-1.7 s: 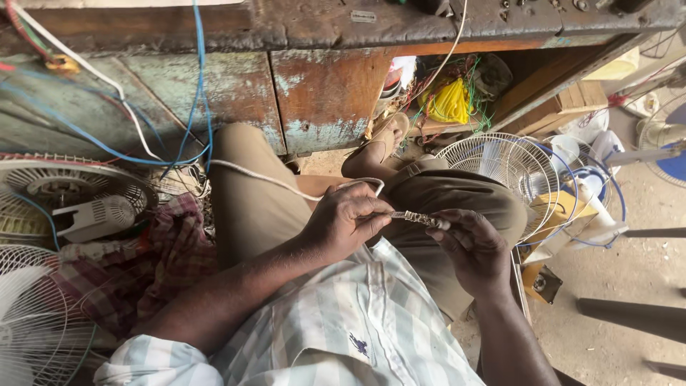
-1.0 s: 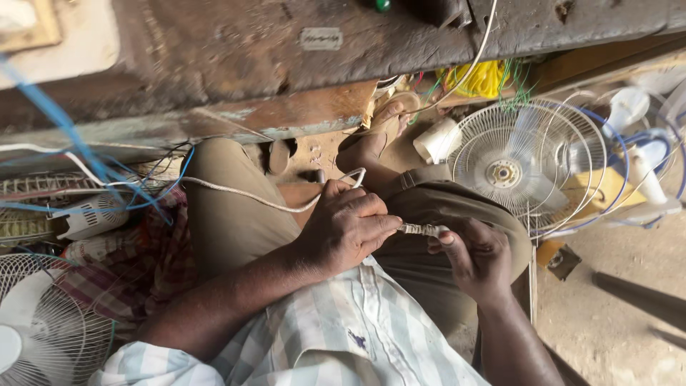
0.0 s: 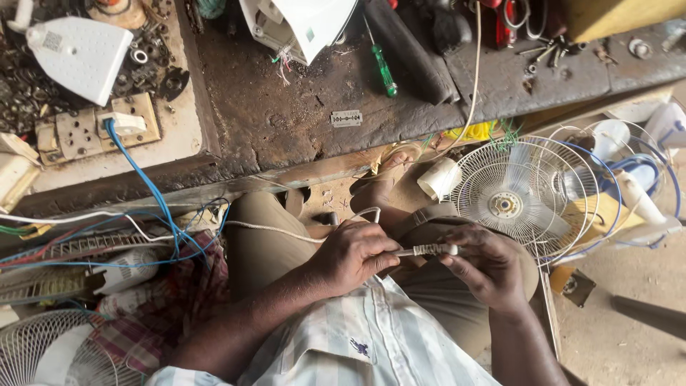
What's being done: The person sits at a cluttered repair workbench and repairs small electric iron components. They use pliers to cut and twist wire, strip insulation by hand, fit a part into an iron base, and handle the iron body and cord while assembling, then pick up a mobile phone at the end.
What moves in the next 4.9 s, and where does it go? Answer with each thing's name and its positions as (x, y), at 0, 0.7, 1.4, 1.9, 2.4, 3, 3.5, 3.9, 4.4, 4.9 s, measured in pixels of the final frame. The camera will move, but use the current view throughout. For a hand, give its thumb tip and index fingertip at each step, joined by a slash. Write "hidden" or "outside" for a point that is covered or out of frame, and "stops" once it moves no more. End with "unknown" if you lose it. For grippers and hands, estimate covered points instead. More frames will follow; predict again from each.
white power cord: (316, 239) (308, 239) (303, 239) stops
ribbed cord guard sleeve: (434, 250) (408, 253) (401, 256) (402, 259) (392, 258) (394, 259) (402, 263) (385, 264) hidden hidden
left hand: (398, 266)/(397, 253) (386, 265)/(384, 253) (378, 266)/(379, 255) (383, 270)/(384, 256) (374, 275)/(377, 245) (385, 273)/(390, 246) (383, 268)/(384, 253) (386, 290)/(389, 254) (376, 273)/(368, 262) (390, 273)/(392, 258)
right hand: (448, 262)/(451, 246) (423, 254)/(424, 250) (418, 268)/(426, 256) (416, 260)/(419, 251) (417, 261)/(413, 251) (420, 263)/(414, 255) (430, 268)/(425, 258) (404, 270)/(401, 261) (419, 261)/(418, 265) (408, 267)/(405, 262)

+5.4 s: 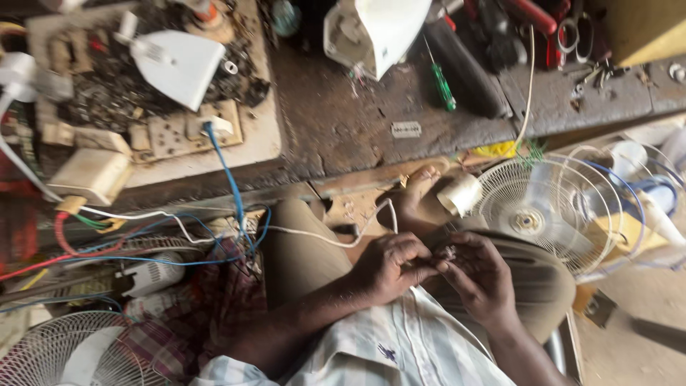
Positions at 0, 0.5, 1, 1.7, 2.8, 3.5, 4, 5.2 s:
white power cord: (349, 244) (400, 231) (353, 243) (358, 244) (391, 215) (392, 213) (389, 213) (387, 211)
white electric iron: (372, 32) (372, 32) outside (371, 125) (380, 107) stops
left hand: (437, 274)/(427, 260) (426, 239)/(420, 220) outside (372, 154)/(345, 94) (410, 267)/(408, 252) (401, 261)/(399, 258) (408, 266)/(405, 253) (404, 277)/(389, 268)
right hand: (446, 266)/(453, 239) (448, 267)/(454, 248) (447, 268)/(451, 253) (423, 273)/(426, 254) (421, 258)/(428, 225) (418, 265)/(442, 225) (418, 264)/(442, 227) (415, 272)/(413, 263)

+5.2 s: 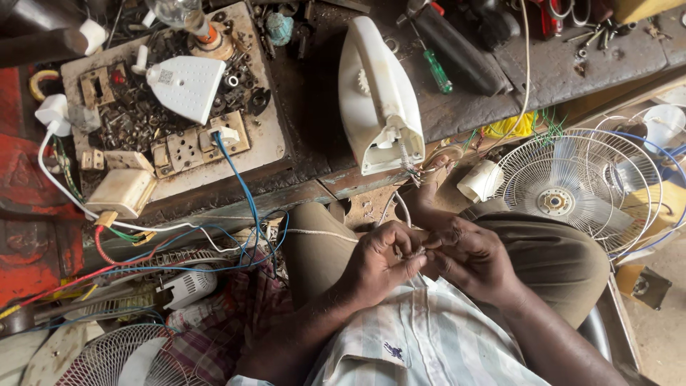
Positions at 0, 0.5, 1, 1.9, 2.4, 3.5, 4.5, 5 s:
white power cord: (399, 199) (388, 198) (313, 235) (318, 231) (317, 230) stops
left hand: (423, 262)/(407, 255) (402, 230)/(389, 230) (399, 216)/(388, 209) (410, 201)/(414, 196) (408, 202)/(415, 195) (417, 191)/(421, 185) stops
right hand: (434, 257)/(431, 248) (452, 209)/(450, 175) (422, 194)/(419, 184) (423, 203)/(419, 197) (422, 201)/(421, 197) (431, 195)/(458, 195) (432, 192)/(433, 177) (429, 199)/(439, 192)

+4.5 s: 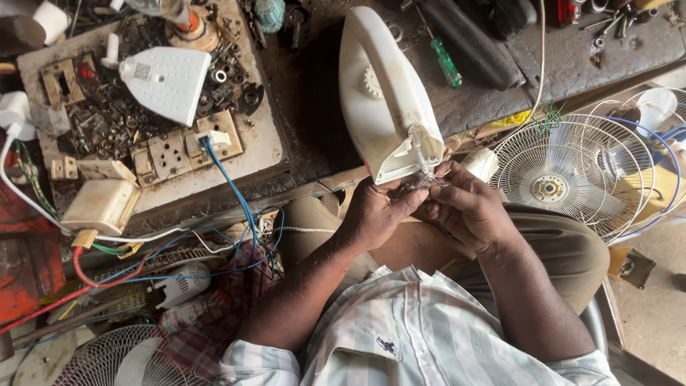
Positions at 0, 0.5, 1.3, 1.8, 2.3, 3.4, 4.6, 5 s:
right hand: (437, 190)/(437, 174) (434, 197)/(445, 191) (432, 194)/(421, 193) (423, 201)/(430, 192) (430, 193)/(420, 198) (428, 193)/(417, 197) (426, 195)/(417, 199) (429, 198)/(441, 186)

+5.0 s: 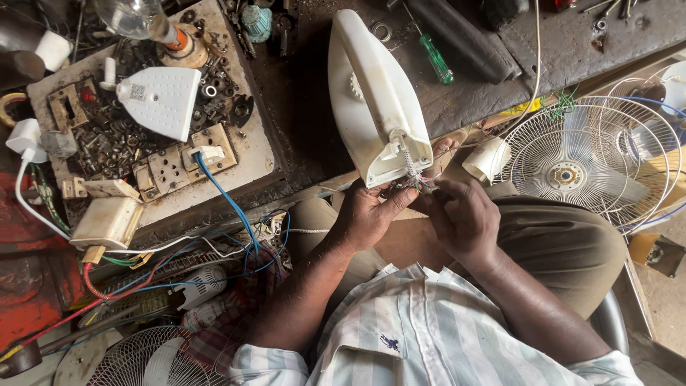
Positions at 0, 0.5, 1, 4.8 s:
white power cord: (314, 231) (317, 231) (313, 229) (243, 308)
left hand: (413, 193)/(421, 180) (416, 190)/(426, 174) (420, 186)/(429, 172) outside
right hand: (429, 197)/(440, 184) (423, 200)/(430, 186) (448, 190)/(431, 179) unknown

